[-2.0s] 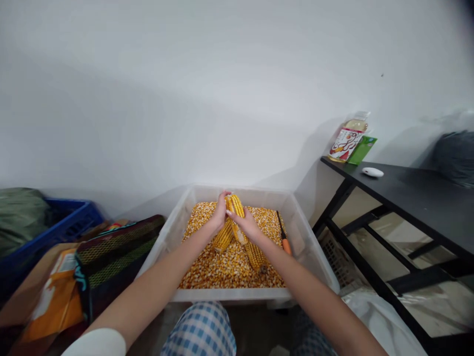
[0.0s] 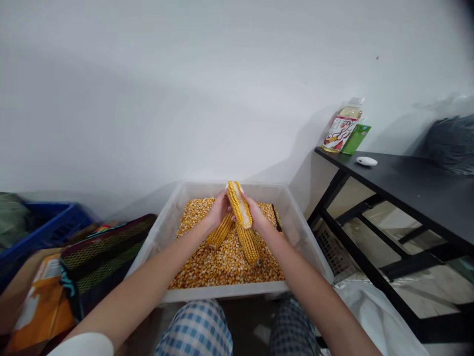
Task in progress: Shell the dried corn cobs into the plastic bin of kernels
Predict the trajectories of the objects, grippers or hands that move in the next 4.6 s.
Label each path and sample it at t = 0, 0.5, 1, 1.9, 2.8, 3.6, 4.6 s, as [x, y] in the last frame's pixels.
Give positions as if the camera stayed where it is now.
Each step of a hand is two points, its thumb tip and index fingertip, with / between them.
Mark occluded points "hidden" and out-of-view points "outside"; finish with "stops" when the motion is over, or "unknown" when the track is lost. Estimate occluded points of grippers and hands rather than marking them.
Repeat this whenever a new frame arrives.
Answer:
partly shelled yellow corn cob: [239, 205] [231, 213] [231, 212] [229, 212] [232, 213] [232, 214] [229, 211]
left hand: [230, 190]/[237, 199] [224, 187]/[230, 190] [226, 188]/[225, 187] [234, 196]/[227, 189] [230, 190]/[232, 190] [228, 190]/[235, 190] [237, 198]/[233, 195]
right hand: [241, 192]/[231, 195] [223, 210]/[236, 193] [228, 203]/[226, 196] [231, 203]/[229, 197] stops

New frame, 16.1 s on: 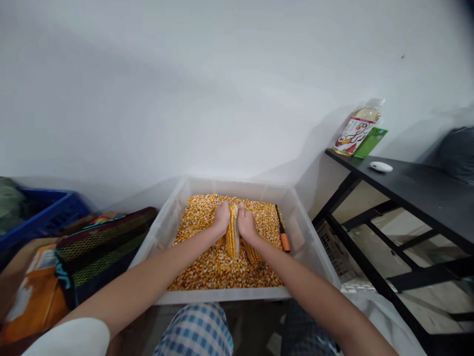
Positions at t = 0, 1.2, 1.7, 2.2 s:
partly shelled yellow corn cob: [233, 231] [230, 228] [230, 223] [229, 215]

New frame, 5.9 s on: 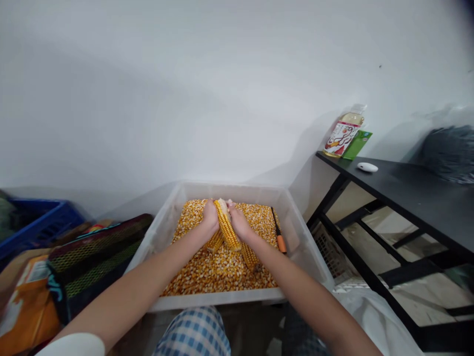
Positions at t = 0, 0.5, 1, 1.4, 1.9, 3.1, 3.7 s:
partly shelled yellow corn cob: hidden [224, 220] [222, 208] [223, 218] [226, 218] [232, 212] [232, 210]

